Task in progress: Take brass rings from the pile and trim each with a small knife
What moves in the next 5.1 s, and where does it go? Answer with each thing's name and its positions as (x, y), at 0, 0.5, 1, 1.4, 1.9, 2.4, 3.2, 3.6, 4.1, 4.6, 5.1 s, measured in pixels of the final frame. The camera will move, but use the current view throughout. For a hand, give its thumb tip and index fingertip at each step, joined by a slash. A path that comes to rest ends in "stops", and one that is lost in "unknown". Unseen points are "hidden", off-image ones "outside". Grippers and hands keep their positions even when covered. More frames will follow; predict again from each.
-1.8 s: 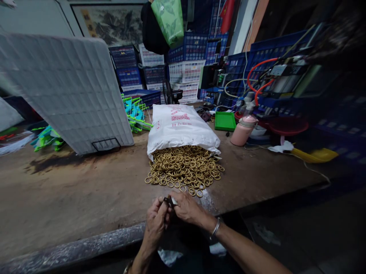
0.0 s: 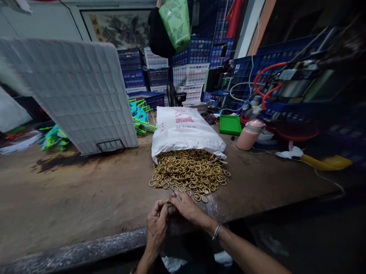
small knife with white handle: (177, 196) (178, 197) (179, 195) (173, 204) (173, 202) (165, 186) (166, 185) (170, 187) (173, 198) (175, 192) (174, 198)
handful of brass rings: hidden hidden hidden hidden hidden (161, 227) (159, 219) hidden hidden hidden hidden
brass ring: hidden hidden hidden hidden hidden hidden hidden (168, 191) (167, 202) stops
left hand: (169, 203)/(169, 205) (171, 204)/(170, 211) (169, 205)/(169, 211) (168, 204)/(167, 207) (169, 209)/(168, 216) (162, 209)/(165, 210) (162, 202)/(161, 208) (163, 200)/(163, 200) (168, 203)/(168, 209) (169, 204)/(169, 204) (167, 204)/(167, 209)
right hand: (171, 197)/(172, 204) (172, 202)/(173, 205) (173, 198)/(172, 205) (179, 210)/(173, 208) (181, 209)/(174, 206) (169, 189)/(166, 184) (168, 189)/(169, 183) (173, 191)/(169, 190) (168, 197)/(170, 204) (169, 196)/(170, 201) (168, 199)/(169, 204)

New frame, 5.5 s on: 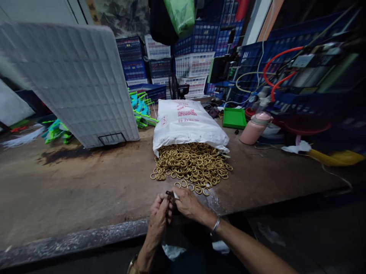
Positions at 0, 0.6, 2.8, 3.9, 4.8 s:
small knife with white handle: (173, 195) (169, 199) (178, 185) (175, 198) (156, 179)
left hand: (169, 197)/(168, 200) (168, 197)/(168, 200) (171, 199)/(172, 197) (171, 196)/(170, 198) (158, 198)/(159, 196)
right hand: (176, 198)/(172, 199) (174, 201)/(171, 197) (174, 192)/(173, 193) (180, 202)/(174, 199) (159, 181)/(158, 175)

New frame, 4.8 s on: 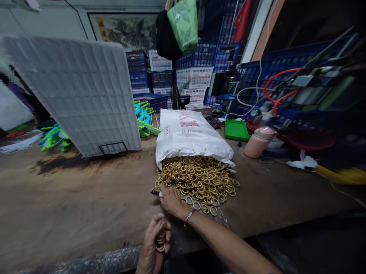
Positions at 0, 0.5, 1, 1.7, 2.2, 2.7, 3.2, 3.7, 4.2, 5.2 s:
small knife with white handle: (158, 194) (161, 194) (169, 195) (202, 221) (212, 226) (217, 226) (209, 244) (207, 245) (215, 218) (221, 213)
handful of brass rings: (161, 241) (159, 228) (161, 227) hidden hidden hidden hidden hidden outside hidden
brass ring: hidden hidden (164, 195) (192, 232) (203, 237) (207, 239) (210, 239) (210, 242) hidden hidden
left hand: (163, 220)/(164, 217) (161, 213)/(165, 215) (163, 213)/(162, 206) (189, 228)/(189, 232) (203, 239)/(203, 243) (209, 241)/(208, 246) (210, 244)/(208, 248) (213, 249)/(210, 254) (209, 260)/(212, 268) (207, 215)/(203, 210)
right hand: (162, 197)/(161, 190) (167, 199)/(164, 192) (173, 199)/(168, 197) (194, 224)/(195, 233) (203, 229)/(204, 237) (210, 229)/(208, 239) (217, 252)/(207, 242) (217, 255)/(207, 245) (222, 225)/(213, 216) (214, 211)/(213, 218)

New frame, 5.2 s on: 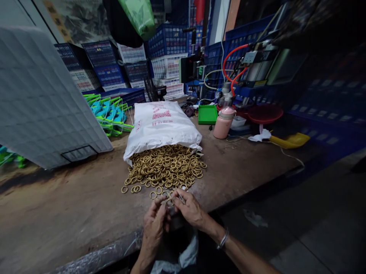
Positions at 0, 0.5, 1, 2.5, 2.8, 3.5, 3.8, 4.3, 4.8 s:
small knife with white handle: (180, 197) (178, 203) (177, 203) (160, 199) (167, 196) (166, 201) (167, 205) (164, 213) (167, 204)
brass ring: (170, 202) (170, 208) (169, 213) hidden hidden hidden hidden hidden hidden
brass ring: hidden hidden hidden hidden hidden (160, 212) (159, 212) (157, 215) (164, 236)
left hand: (166, 203)/(166, 199) (170, 209)/(172, 214) (169, 216)/(169, 219) (148, 219)/(152, 216) (150, 215)/(151, 217) (159, 212)/(162, 217) (158, 212)/(160, 220) (155, 215)/(156, 219) (161, 235)/(163, 245)
right hand: (173, 197)/(173, 204) (170, 203)/(173, 209) (170, 206)/(170, 212) (169, 198)/(164, 197) (164, 200)/(164, 203) (160, 207)/(162, 212) (160, 207)/(160, 211) (170, 219)/(163, 216) (176, 211)/(169, 206)

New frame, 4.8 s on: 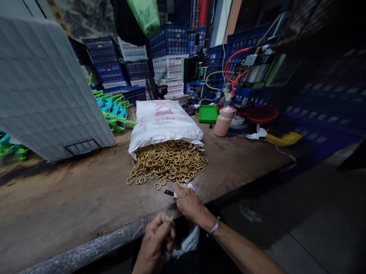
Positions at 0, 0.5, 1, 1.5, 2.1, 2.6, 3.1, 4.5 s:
small knife with white handle: (172, 193) (175, 189) (178, 192) (173, 199) (168, 197) (164, 208) (163, 196) (160, 197)
brass ring: hidden hidden (169, 193) (164, 206) (160, 205) (157, 208) (157, 217) hidden
left hand: (170, 217)/(171, 227) (180, 226)/(176, 227) unknown
right hand: (180, 200)/(174, 195) (181, 191)/(177, 187) (173, 192)/(171, 194) (165, 201)/(167, 208) (161, 199)/(162, 205) (171, 215)/(163, 211) (171, 202)/(165, 196) (153, 199)/(154, 204)

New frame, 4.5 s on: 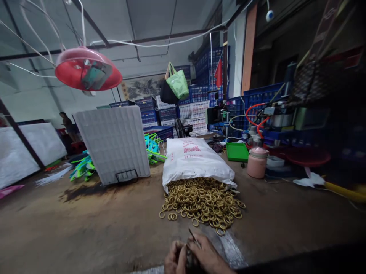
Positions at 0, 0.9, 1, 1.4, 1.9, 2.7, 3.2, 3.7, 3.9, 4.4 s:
small knife with white handle: (194, 238) (197, 236) (195, 242) (191, 249) (197, 232) (195, 233) (192, 232) (192, 233) (192, 232) (190, 235)
brass ring: (186, 247) (186, 242) (186, 240) (186, 241) (187, 250) (177, 261) hidden hidden hidden hidden
brass ring: hidden (195, 220) (195, 220) (195, 220) (195, 220) (193, 236) (191, 237) (183, 240) (184, 241) (182, 243)
left hand: (185, 244)/(186, 252) (184, 241)/(186, 253) (184, 239)/(186, 249) (185, 242)/(186, 250) (185, 246)/(189, 256) (177, 245)/(178, 252) (180, 240)/(180, 242) (185, 242)/(187, 247) (185, 244)/(187, 252) (183, 245)/(187, 257)
right hand: (188, 239)/(189, 247) (191, 236)/(189, 242) (193, 244)/(190, 247) (200, 258)/(190, 249) (206, 242)/(199, 233) (198, 238)/(195, 233) (197, 238)/(194, 235) (187, 236)/(188, 245) (187, 238)/(189, 247) (186, 241)/(186, 249)

